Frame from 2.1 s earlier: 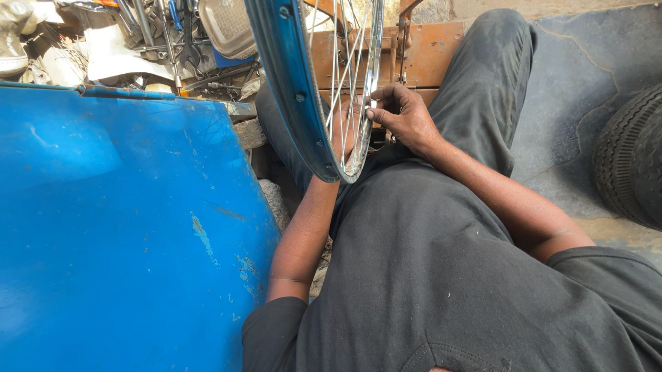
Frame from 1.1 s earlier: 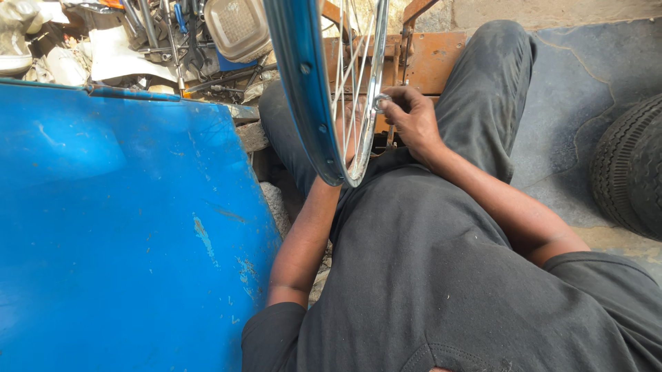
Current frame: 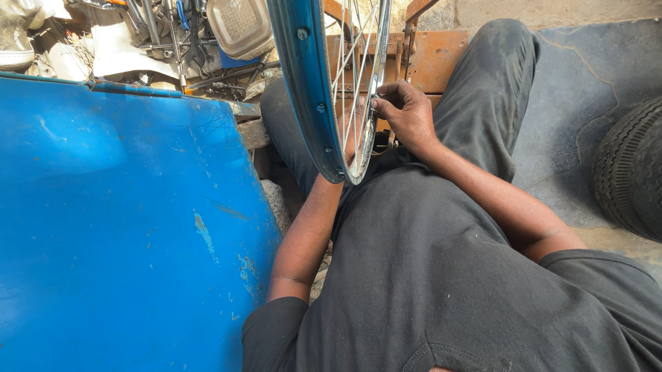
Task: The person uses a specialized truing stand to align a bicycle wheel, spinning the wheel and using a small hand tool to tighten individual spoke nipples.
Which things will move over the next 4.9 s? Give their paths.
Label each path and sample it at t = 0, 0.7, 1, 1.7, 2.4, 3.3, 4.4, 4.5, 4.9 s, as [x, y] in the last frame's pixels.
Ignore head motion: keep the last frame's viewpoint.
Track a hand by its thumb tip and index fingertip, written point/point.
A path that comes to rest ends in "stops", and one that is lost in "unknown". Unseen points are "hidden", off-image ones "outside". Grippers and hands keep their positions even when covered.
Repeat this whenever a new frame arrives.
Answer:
blue-rimmed bicycle wheel: [333, 79] [335, 62] [337, 62] [335, 76] [341, 71] [341, 76] [339, 77] [342, 76] [336, 76]
small round metal spoke key: [374, 101] [373, 100] [374, 98] [371, 104] [375, 98] [388, 98] [376, 108] [379, 106] [374, 101]
left hand: [359, 98]/[371, 118] [354, 101]/[370, 116] [355, 98]/[371, 109] [361, 101]/[364, 113] [363, 99]/[371, 110] [360, 101]/[373, 112] [366, 105]/[365, 105] [364, 104]/[369, 100] [360, 104]/[367, 109]
right hand: [374, 98]/[378, 93] [369, 103]/[380, 97] [370, 105]/[372, 94] [371, 109]/[369, 97] [369, 102]/[371, 90] [389, 91]/[388, 80] [376, 111]/[371, 100] [377, 107]/[372, 96] [376, 99]/[374, 86]

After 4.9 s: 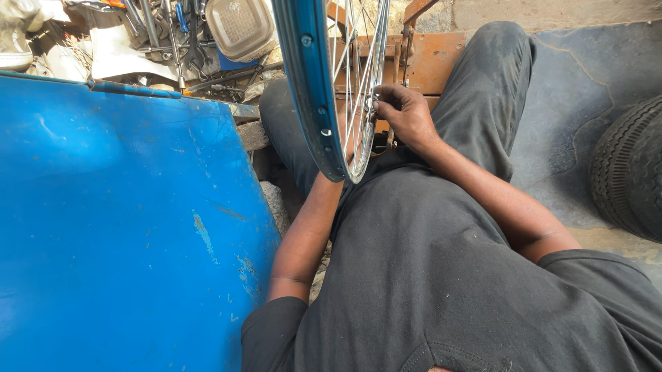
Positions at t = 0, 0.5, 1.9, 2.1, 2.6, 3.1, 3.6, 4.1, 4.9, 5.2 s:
small round metal spoke key: [371, 103] [371, 109] [386, 99] [376, 104] [377, 110] [381, 103] [376, 102] [376, 106] [375, 102] [385, 95]
left hand: [358, 106]/[365, 111] [352, 102]/[366, 119] [355, 101]/[361, 120] [356, 100]/[371, 105] [361, 109]/[362, 96] [366, 117]/[366, 101] [357, 102]/[363, 99] [354, 103]/[370, 104] [355, 104]/[365, 100] [356, 103]/[361, 98]
right hand: [373, 101]/[372, 89] [367, 119]/[370, 99] [388, 94]/[386, 85] [377, 104]/[376, 93] [371, 115]/[365, 98] [381, 99]/[380, 91] [372, 102]/[376, 93] [367, 112]/[369, 92] [376, 101]/[376, 88] [387, 91]/[387, 83]

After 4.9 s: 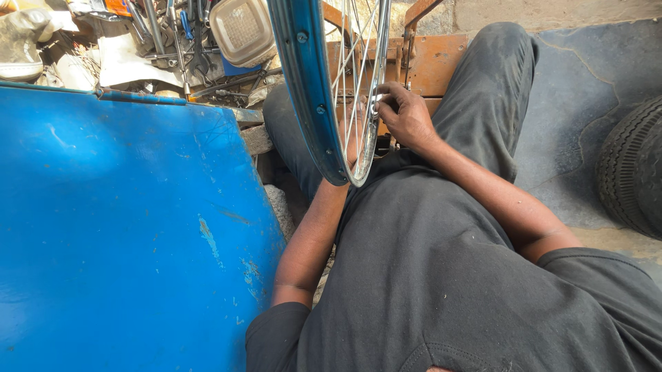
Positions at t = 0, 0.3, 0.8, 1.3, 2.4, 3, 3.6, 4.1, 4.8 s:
blue-rimmed bicycle wheel: [334, 81] [331, 80] [334, 80] [332, 81] [332, 80] [328, 81] [332, 79] [329, 67] [318, 38]
left hand: [356, 107]/[365, 102] [357, 105]/[362, 100] [360, 103]/[370, 111] [359, 104]/[369, 103] [357, 105]/[372, 106] [355, 107]/[369, 110] [358, 108]/[370, 111] [356, 109]/[371, 115] [358, 111]/[373, 108]
right hand: [376, 103]/[376, 90] [387, 93]/[386, 85] [375, 109]/[378, 98] [373, 115]/[371, 89] [378, 103]/[382, 92] [379, 98]/[379, 86] [373, 104]/[376, 89] [370, 117]/[373, 99] [371, 120]/[374, 103]

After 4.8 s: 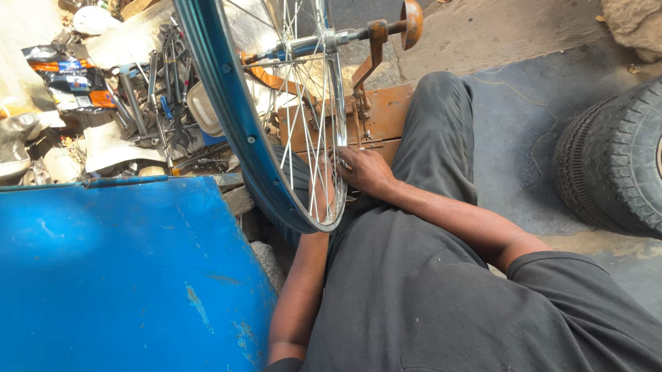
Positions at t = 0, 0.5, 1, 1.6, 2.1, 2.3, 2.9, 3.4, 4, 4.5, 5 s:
blue-rimmed bicycle wheel: [274, 105] [269, 99] [270, 101] [270, 102] [286, 118] [287, 119] [278, 106] [272, 101] [272, 99] [275, 104] [280, 105]
right hand: [332, 166]/[332, 151] [337, 164]/[337, 145] [344, 150]/[342, 140] [341, 160]/[342, 148] [337, 169]/[336, 152] [336, 167]/[337, 154] [346, 160]/[340, 149] [345, 158]/[343, 148] [341, 167]/[341, 158] [338, 176]/[337, 161] [341, 170]/[338, 154]

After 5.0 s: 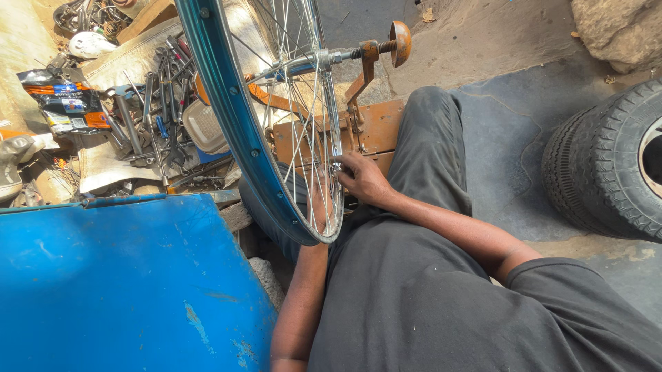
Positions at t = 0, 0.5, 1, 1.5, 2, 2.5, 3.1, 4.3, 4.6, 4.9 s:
blue-rimmed bicycle wheel: [272, 112] [274, 109] [270, 110] [276, 113] [282, 114] [282, 117] [287, 116] stops
small round metal spoke key: [335, 168] [341, 152] [337, 166] [335, 166] [333, 167] [334, 168] [333, 167] [330, 162] [337, 142] [331, 152]
left hand: [317, 173]/[331, 166] [321, 171]/[332, 163] [321, 173]/[331, 164] [322, 171]/[333, 164] [323, 171]/[333, 167] [328, 176]/[327, 164] [335, 184]/[327, 163] [318, 177]/[322, 163] [316, 175]/[323, 162] [319, 171]/[327, 163]
right hand: [334, 174]/[331, 158] [340, 154]/[343, 145] [336, 165]/[335, 153] [331, 168]/[330, 158] [330, 174]/[327, 159] [327, 174]/[322, 165] [327, 171]/[325, 166] [328, 162]/[327, 153] [338, 142]/[335, 130] [330, 149]/[325, 140]

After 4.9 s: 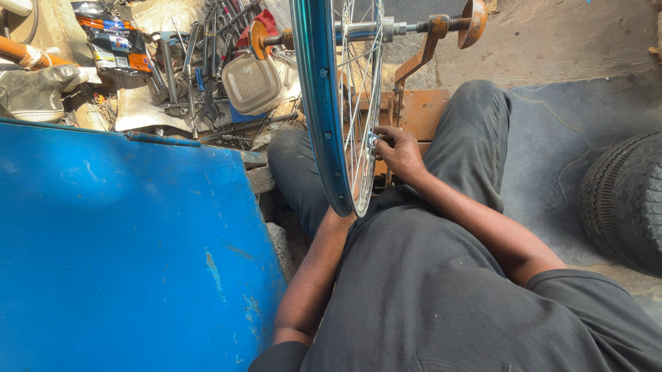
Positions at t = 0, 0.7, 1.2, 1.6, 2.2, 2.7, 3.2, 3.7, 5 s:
blue-rimmed bicycle wheel: [338, 98] [341, 99] [337, 100] [336, 107] [337, 115] stops
left hand: [358, 157]/[367, 151] [359, 154]/[369, 149] [354, 152]/[363, 144] [361, 153]/[365, 141] [359, 146]/[369, 143] [355, 146]/[365, 147] [353, 147]/[364, 145] [355, 147]/[368, 150] [361, 160]/[357, 135]
right hand: [374, 137]/[370, 127] [366, 152]/[370, 132] [363, 154]/[364, 144] [368, 144]/[373, 133] [375, 136]/[375, 129] [368, 149]/[367, 136] [362, 149]/[361, 141] [363, 145]/[374, 136] [366, 141]/[362, 131]

